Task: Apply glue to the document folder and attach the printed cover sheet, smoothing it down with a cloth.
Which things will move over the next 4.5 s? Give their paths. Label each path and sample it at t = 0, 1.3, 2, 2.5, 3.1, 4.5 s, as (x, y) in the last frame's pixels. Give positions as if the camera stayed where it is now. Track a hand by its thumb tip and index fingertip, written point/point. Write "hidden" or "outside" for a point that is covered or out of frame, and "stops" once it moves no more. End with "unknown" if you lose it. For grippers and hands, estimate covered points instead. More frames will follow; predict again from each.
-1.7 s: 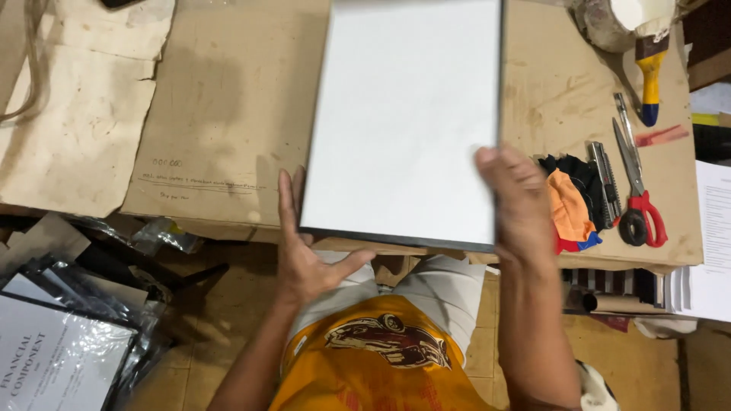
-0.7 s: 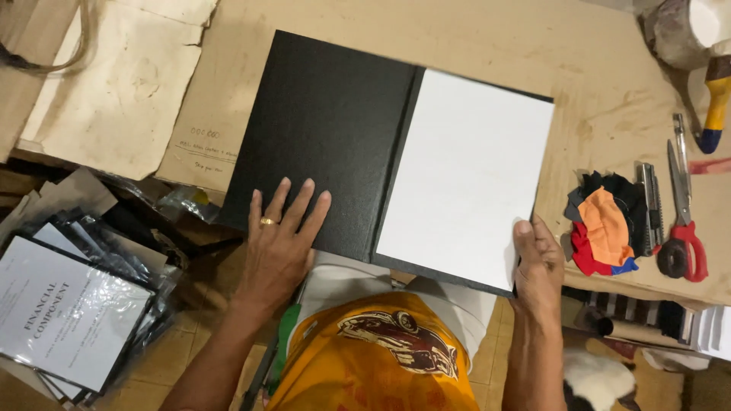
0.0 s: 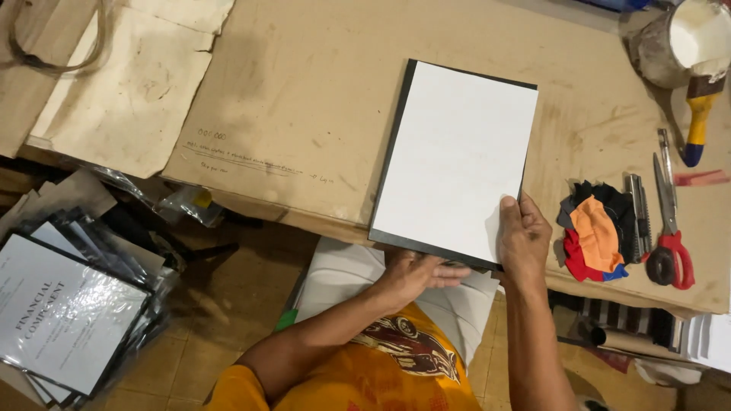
left hand: (435, 263)/(450, 257) (413, 248)/(409, 216) (413, 249)/(409, 219) (412, 246)/(409, 217) (414, 245)/(410, 215) (456, 221)/(449, 179)
right hand: (509, 196)/(509, 182) (487, 261)/(490, 248) (484, 265)/(486, 250) (483, 262)/(487, 251) (499, 262)/(496, 255) (495, 268)/(492, 256)

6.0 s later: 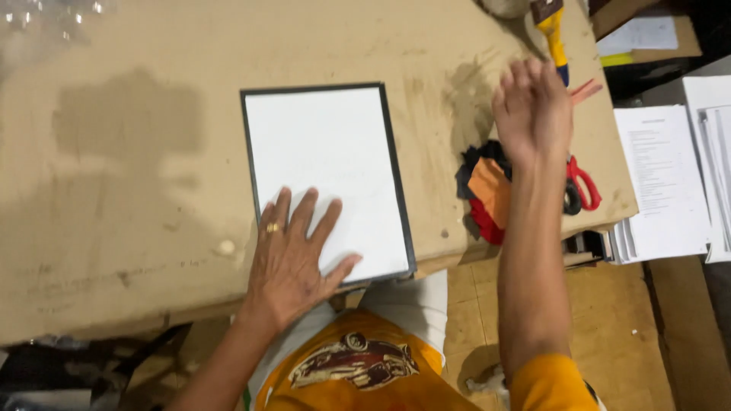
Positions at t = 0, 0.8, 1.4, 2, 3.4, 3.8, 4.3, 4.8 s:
glue brush with yellow and blue handle: (551, 30) outside outside outside (263, 179) (205, 68) (249, 99) (310, 85)
left hand: (356, 257)/(336, 201) (357, 259)/(332, 201) (355, 267)/(331, 207) (354, 273)/(331, 210) (325, 282)/(327, 243) (341, 291)/(339, 252) (339, 293)/(335, 253) (321, 315)/(330, 255)
right hand: (546, 61)/(539, 82) outside outside outside (332, 206)/(337, 210) (247, 91)/(251, 86) (295, 130)/(281, 122) (321, 114)/(329, 109)

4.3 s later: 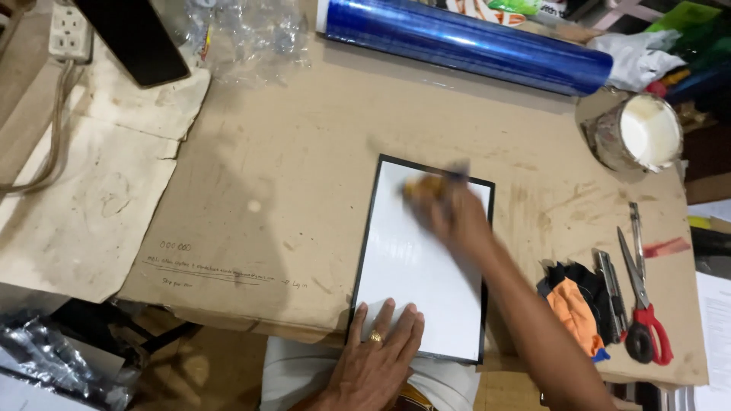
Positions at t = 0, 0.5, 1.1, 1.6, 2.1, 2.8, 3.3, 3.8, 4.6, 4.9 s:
glue brush with yellow and blue handle: (432, 185) (468, 184) (528, 185) (471, 219) (407, 261) (434, 203) (486, 215) (454, 240) (438, 234) (437, 246)
left hand: (407, 357)/(420, 319) (383, 372)/(418, 320) (407, 366)/(423, 320) (399, 370)/(420, 324) (398, 371)/(420, 322) (386, 358)/(417, 320) (409, 365)/(414, 305) (295, 178)/(277, 132) (293, 69)/(286, 52) (319, 103)/(328, 96)
right hand: (427, 206)/(418, 196) (449, 198)/(457, 197) (502, 200)/(507, 191) (481, 220)/(467, 214) (405, 263)/(397, 258) (416, 218)/(413, 207) (467, 220)/(467, 211) (436, 253)/(441, 240) (422, 240)/(425, 226) (421, 250)/(427, 236)

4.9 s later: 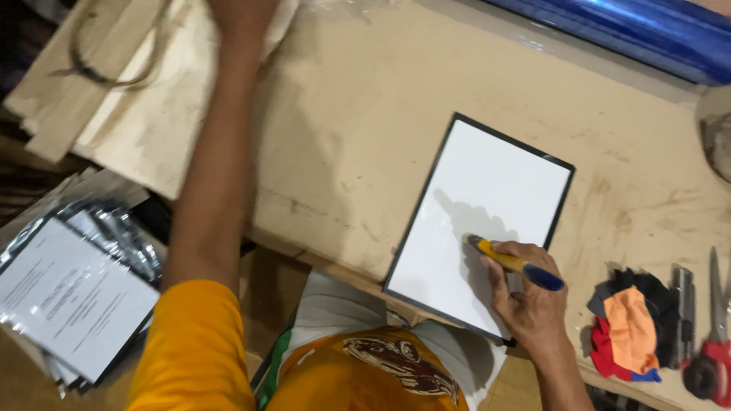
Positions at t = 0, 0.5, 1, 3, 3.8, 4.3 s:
glue brush with yellow and blue handle: (509, 261) (506, 282) (501, 287) outside (447, 289) (430, 268)
left hand: (413, 72)/(424, 65) (477, 169)/(502, 163) (346, 153)/(340, 113) (459, 190)/(476, 188) (467, 168)/(475, 184) (467, 159)/(479, 179)
right hand: (488, 261)/(499, 247) (486, 279)/(497, 272) (492, 282)/(493, 271) outside (448, 275)/(431, 276) (438, 261)/(429, 253)

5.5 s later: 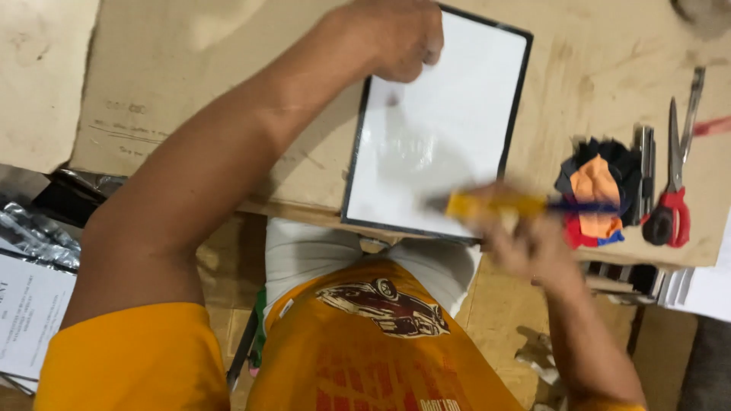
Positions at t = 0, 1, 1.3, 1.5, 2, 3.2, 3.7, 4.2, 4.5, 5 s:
glue brush with yellow and blue handle: (514, 205) (484, 180) (583, 212) (479, 139) (510, 139) (538, 182) (620, 65) outside (457, 123) (427, 111)
left hand: (407, 63)/(425, 71) (408, 114)/(424, 48) (406, 107)/(423, 51) (401, 112)/(418, 56) (411, 117)/(421, 52) (419, 262)/(415, 228) (416, 262)/(416, 224) (416, 265)/(418, 223) (420, 266)/(424, 226) (419, 263)/(421, 230)
right hand: (483, 220)/(451, 209) (461, 179)/(452, 171) (521, 216)/(502, 219) (451, 153)/(438, 152) (484, 151)/(470, 157) (504, 187)/(493, 182) (564, 86)/(557, 80) (553, 17)/(559, 5) (449, 146)/(445, 151) (420, 113)/(405, 142)

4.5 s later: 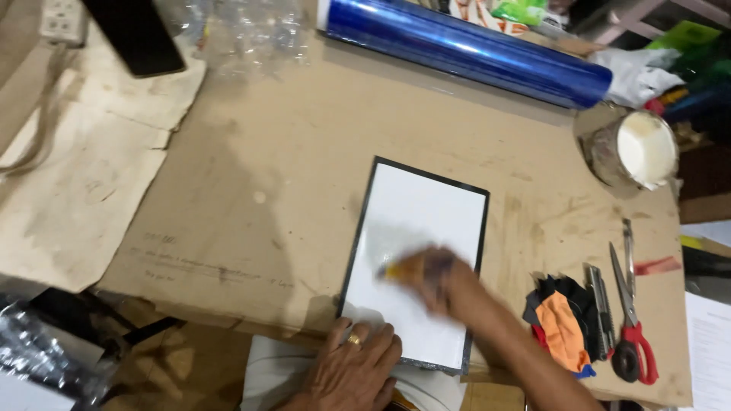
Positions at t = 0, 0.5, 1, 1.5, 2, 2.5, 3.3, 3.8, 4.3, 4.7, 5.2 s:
white paper sheet: (415, 263) (415, 263) (415, 263) (415, 263) (415, 263) (415, 263) (415, 263) (415, 263) (415, 263) (462, 206) (461, 208)
glue brush with yellow and blue handle: (411, 267) (390, 260) (427, 252) (403, 279) (605, 256) (640, 166) (663, 174) stops
left hand: (392, 383)/(396, 342) (390, 380)/(393, 346) (389, 371)/(391, 337) (386, 227)/(398, 230) (395, 217)/(409, 217) (396, 213)/(414, 213) (409, 224)/(423, 217) (415, 223)/(429, 216) (416, 223)/(432, 214) (419, 222)/(435, 211) (493, 190)/(459, 168)
right hand: (410, 279)/(408, 282) (385, 255)/(374, 274) (404, 260)/(405, 248) (390, 283)/(387, 272) (577, 257)/(579, 260) (646, 164)/(642, 158) (542, 251)/(522, 234) (537, 252)/(523, 235) (529, 250)/(517, 233) (530, 241)/(510, 229) (526, 211)/(465, 209)

